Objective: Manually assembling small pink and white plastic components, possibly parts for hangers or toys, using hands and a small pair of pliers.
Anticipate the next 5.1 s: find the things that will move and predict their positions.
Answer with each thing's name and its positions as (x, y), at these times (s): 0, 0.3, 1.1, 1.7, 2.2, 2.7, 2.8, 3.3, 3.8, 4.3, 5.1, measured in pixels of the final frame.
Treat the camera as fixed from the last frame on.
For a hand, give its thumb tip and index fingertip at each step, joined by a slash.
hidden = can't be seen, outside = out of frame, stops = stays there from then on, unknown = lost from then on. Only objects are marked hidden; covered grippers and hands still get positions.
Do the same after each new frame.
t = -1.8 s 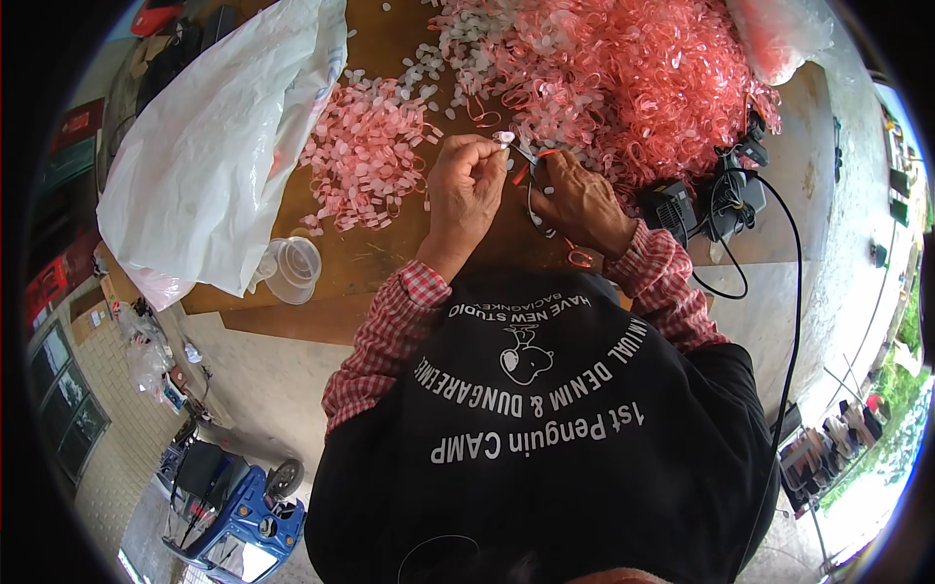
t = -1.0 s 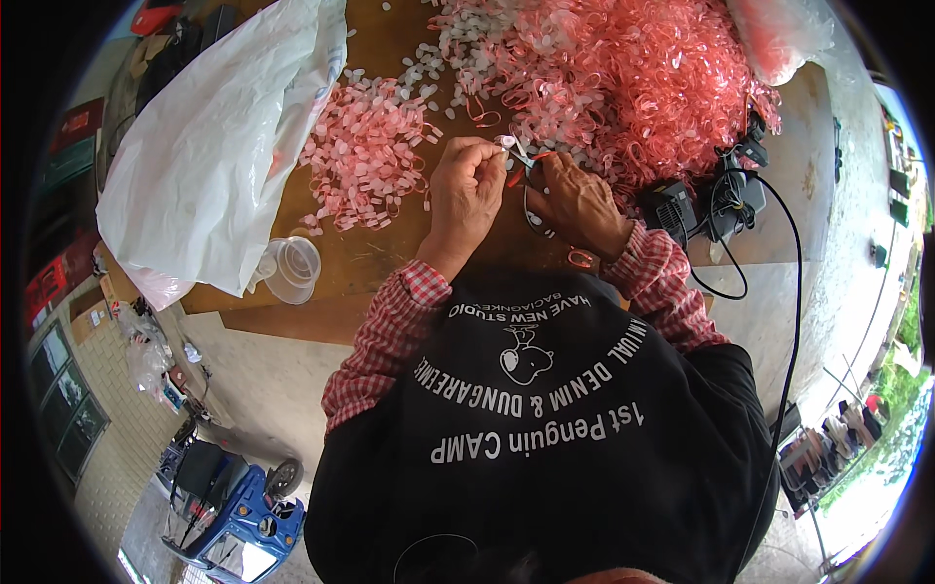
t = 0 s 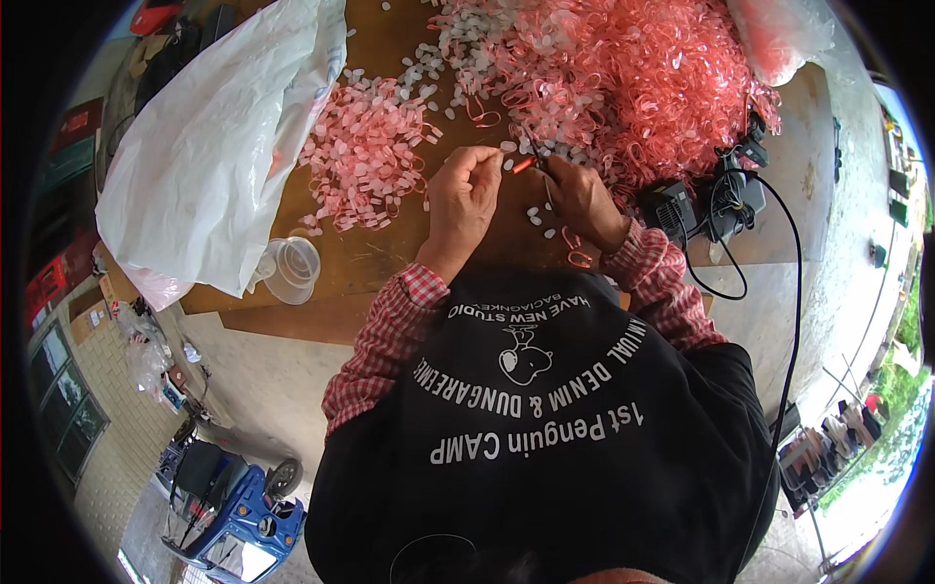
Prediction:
orange-handled scissors: (539, 165) (558, 147) (569, 129) (538, 143) (498, 123) (508, 128) (508, 128) (527, 133) (531, 147) (534, 150) (550, 167)
left hand: (499, 162)/(493, 160) (499, 153)/(506, 161) (530, 181)/(515, 145) (534, 164)/(535, 163) (493, 133)/(501, 140) (505, 143)/(512, 149) (507, 144)/(514, 150) (519, 154)/(522, 154) (528, 170)/(527, 175) (541, 178)/(536, 178) (561, 202)/(556, 214)
right hand: (535, 180)/(544, 179) (535, 153)/(531, 154) (563, 156)/(557, 151) (543, 167)/(539, 149) (558, 151)/(559, 134) (538, 166)/(533, 156) (538, 164)/(534, 154) (544, 167)/(539, 163) (541, 147)/(529, 148) (547, 156)/(537, 161) (573, 158)/(561, 180)

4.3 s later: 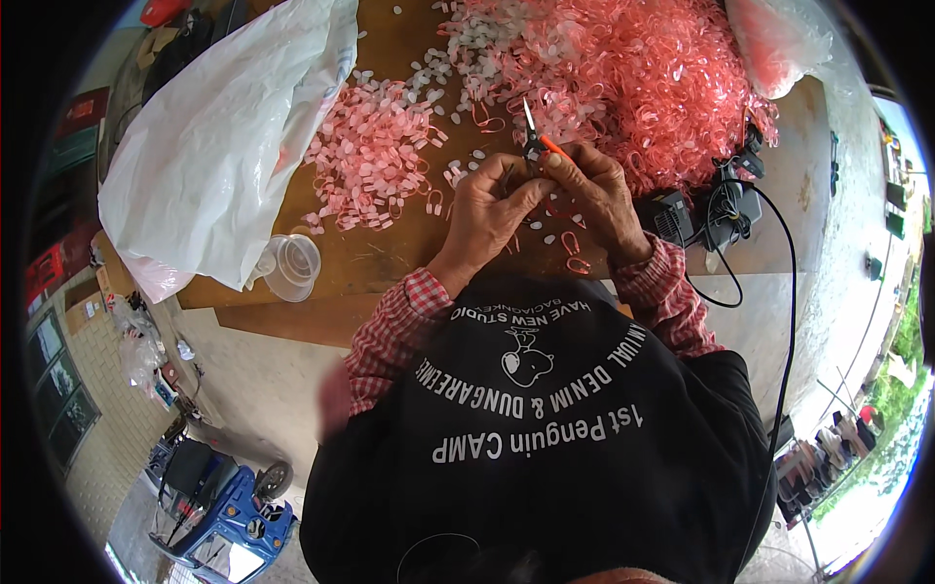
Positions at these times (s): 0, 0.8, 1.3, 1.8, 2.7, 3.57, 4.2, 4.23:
orange-handled scissors: (538, 155) (554, 171) (549, 185) (553, 216) (547, 215) (521, 177) (496, 125) (493, 126)
left hand: (544, 182)/(539, 183) (563, 205)/(558, 217) (531, 174)/(528, 177) (533, 216)/(539, 219) (527, 216)/(538, 226) (520, 180)/(533, 182) (471, 120)/(481, 129) (468, 119)/(479, 129)
right hand: (551, 161)/(540, 166) (576, 163)/(564, 185) (566, 193)/(560, 188) (570, 224)/(561, 219) (556, 213)/(558, 222) (554, 177)/(539, 189) (743, 126)/(744, 130) (742, 126)/(744, 128)

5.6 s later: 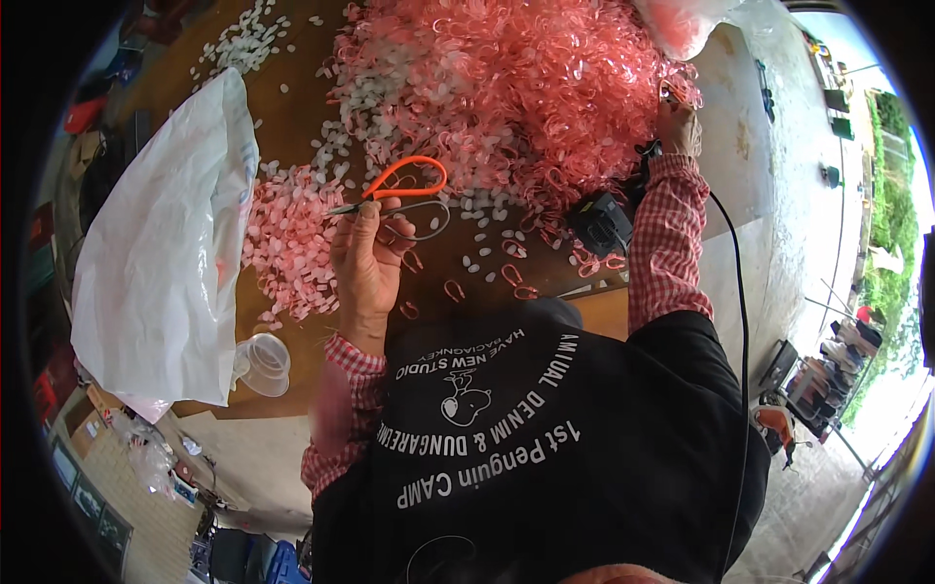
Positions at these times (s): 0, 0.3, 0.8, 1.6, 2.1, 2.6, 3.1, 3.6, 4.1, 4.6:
orange-handled scissors: (392, 201) (390, 197) (392, 205) (392, 217) (404, 221) (409, 222) (420, 221) (421, 221) (427, 229) (446, 265)
orange plastic handle sleeve: hidden hidden (654, 59) (386, 135) (380, 161) (381, 176) (403, 171) (407, 168) (409, 171) (430, 180)
left hand: (364, 210)/(377, 203) (360, 205)/(377, 197) (374, 206)/(382, 196) (391, 221)/(387, 213) (400, 213)/(400, 207) (404, 213)/(404, 209) (412, 213)/(410, 208) (407, 210)/(394, 195) (423, 228)/(418, 229) (446, 267)/(447, 257)
right hand: (659, 102)/(665, 108) (661, 101)/(666, 105) (659, 93)/(661, 78) (450, 183)/(434, 170) (429, 199)/(420, 187) (426, 205)/(417, 194) (428, 218)/(424, 203) (429, 216)/(427, 197) (441, 214)/(439, 213) (465, 215)/(456, 222)

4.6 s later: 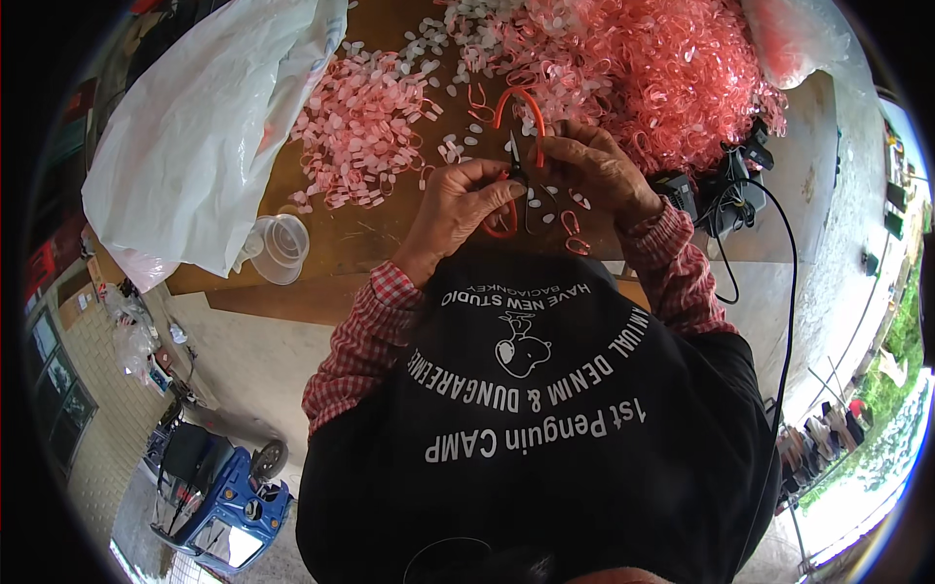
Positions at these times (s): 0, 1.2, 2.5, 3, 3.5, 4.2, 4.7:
orange-handled scissors: (514, 185) (523, 202) (500, 150) (500, 138) (496, 121) (500, 108) (499, 112)
orange plastic handle sleeve: (526, 96) (530, 139) (534, 149) (539, 149) (542, 138) (545, 125) (546, 123)
left hand: (514, 186)/(516, 179) (519, 190)/(522, 194) (519, 143)/(516, 150) (513, 128)/(512, 138) (513, 111)/(510, 118) (510, 90)/(503, 114) (495, 82)/(503, 107)
right hand: (552, 140)/(538, 146) (546, 192)/(540, 192) (549, 167)/(539, 172) (548, 156)/(539, 165) (546, 154)/(535, 166) (539, 145)/(540, 157) (545, 139)/(537, 153)

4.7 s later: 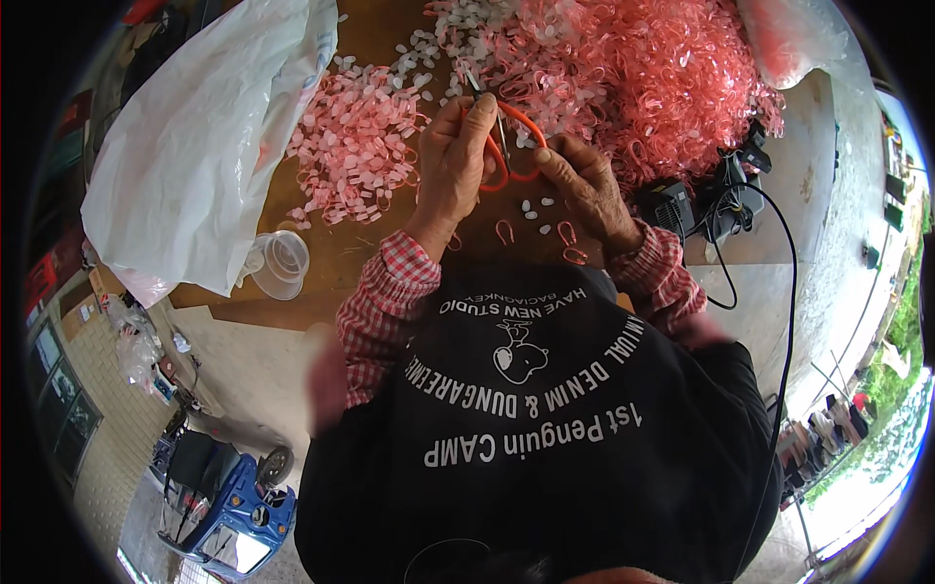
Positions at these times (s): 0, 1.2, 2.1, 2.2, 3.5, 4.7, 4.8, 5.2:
orange-handled scissors: (491, 128) (496, 140) (490, 148) (489, 148) (508, 161) (516, 161) (518, 159) (529, 170)
orange plastic handle sleeve: (539, 137) (553, 139) (557, 131) (556, 129) (566, 137) (569, 130) (569, 127) (590, 111)
left hand: (486, 98)/(496, 122) (498, 118)/(499, 133) (473, 106)/(497, 152) (471, 104)/(499, 150) (472, 108)/(503, 148) (484, 137)/(516, 155) (496, 139)/(521, 149) (508, 180)/(509, 164)
right hand: (539, 154)/(531, 167) (559, 152)/(546, 166) (567, 154)/(554, 166) (567, 153)/(554, 165) (566, 193)/(562, 171) (577, 155)/(573, 156) (582, 146)/(574, 150) (613, 126)/(603, 137)

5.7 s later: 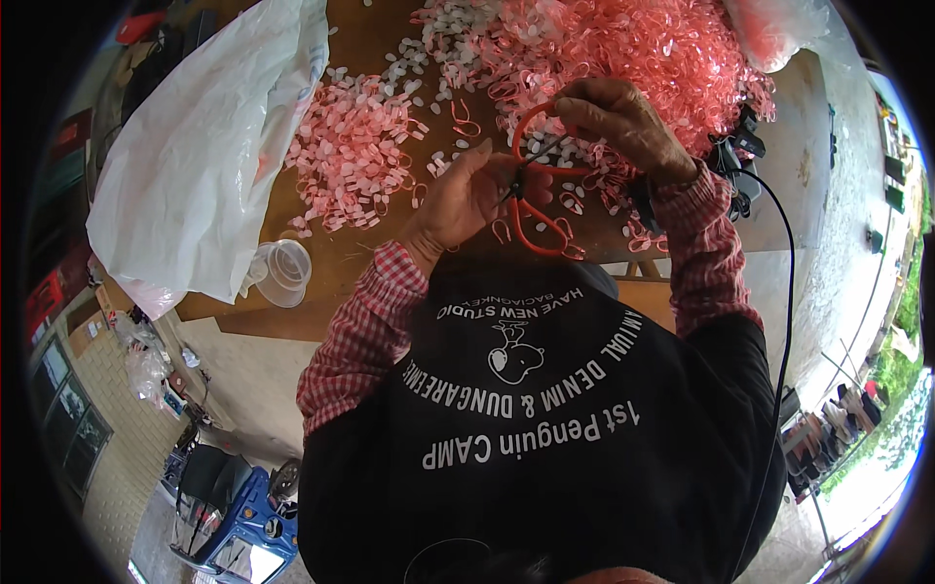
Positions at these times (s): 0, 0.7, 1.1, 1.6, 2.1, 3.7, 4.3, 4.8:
orange-handled scissors: (532, 185) (512, 194) (535, 220) (477, 173) (479, 213) (520, 259) (503, 193) (512, 208)
orange plastic handle sleeve: (551, 107) (546, 116) (586, 190) (531, 176) (534, 214) (568, 273) (567, 191) (574, 208)
left hand: (480, 134)/(532, 169) (503, 196)/(520, 236) (519, 213)/(503, 210) (440, 148)/(462, 145) (484, 207)/(504, 195) (533, 280)/(531, 284) (529, 209)/(533, 211) (535, 228)/(543, 227)
right hand: (564, 111)/(553, 112) (580, 106)/(557, 114) (588, 118)/(562, 123) (568, 131)/(552, 126) (559, 155)/(547, 156) (572, 243)/(566, 239) (564, 187)/(556, 187) (574, 157)/(562, 150)

